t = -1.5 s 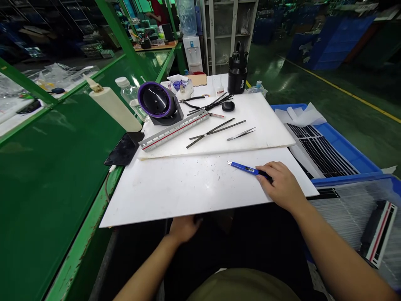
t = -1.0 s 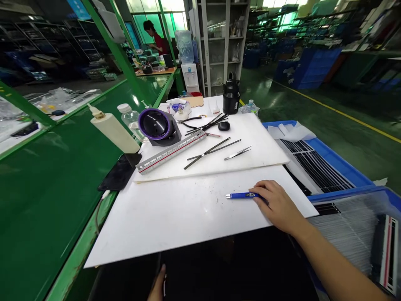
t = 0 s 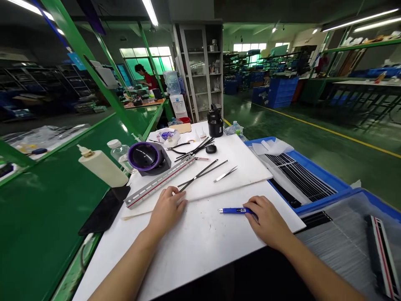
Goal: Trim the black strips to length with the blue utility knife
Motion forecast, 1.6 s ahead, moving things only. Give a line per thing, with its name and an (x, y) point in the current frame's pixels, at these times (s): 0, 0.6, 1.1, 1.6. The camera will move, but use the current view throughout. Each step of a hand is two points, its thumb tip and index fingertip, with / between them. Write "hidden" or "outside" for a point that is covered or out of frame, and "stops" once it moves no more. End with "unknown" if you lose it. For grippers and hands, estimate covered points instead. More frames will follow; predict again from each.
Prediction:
left hand: (185, 199)/(186, 195) (185, 191)/(183, 195) (191, 197)/(193, 200) (196, 195)/(197, 198)

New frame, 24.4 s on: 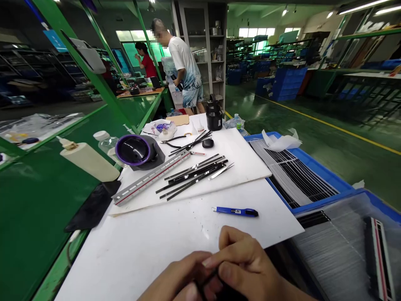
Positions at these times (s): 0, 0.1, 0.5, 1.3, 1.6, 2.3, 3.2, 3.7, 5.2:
blue utility knife: (236, 212) (236, 212) (236, 212) (231, 272) (225, 273) (217, 272) (223, 273) (224, 274) (228, 271)
thin black strip: (207, 281) (206, 276) (201, 272) outside outside outside outside outside outside
right hand: (224, 265)/(208, 262) (217, 259)/(201, 254) (228, 236)/(222, 211) (249, 284)/(229, 259) (238, 291)/(217, 271) outside/(215, 272) outside/(205, 274) outside/(207, 273) (231, 295)/(207, 270)

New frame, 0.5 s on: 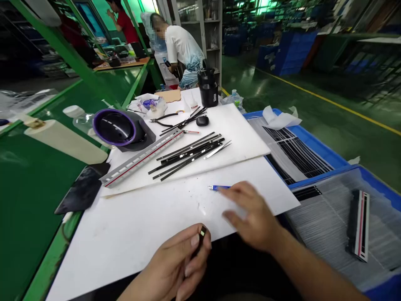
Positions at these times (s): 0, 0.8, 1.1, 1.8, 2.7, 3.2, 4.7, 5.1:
blue utility knife: (223, 188) (229, 252) (223, 250) (214, 250) (221, 253) (221, 254) (224, 250) (224, 251)
thin black strip: (195, 249) (177, 295) (182, 300) (181, 300) (183, 296) stops
left hand: (199, 233)/(208, 247) (182, 250)/(186, 279) (193, 254)/(196, 278) (194, 250)/(198, 272) (195, 251)/(194, 282) (197, 250)/(193, 279) (198, 248)/(195, 273) (197, 246)/(195, 274)
right hand: (223, 214)/(217, 191) (244, 256)/(224, 235) (233, 261)/(213, 244) (236, 272)/(211, 245) (230, 271)/(202, 248) (230, 270)/(203, 247) (226, 263)/(203, 244) (225, 266)/(202, 245)

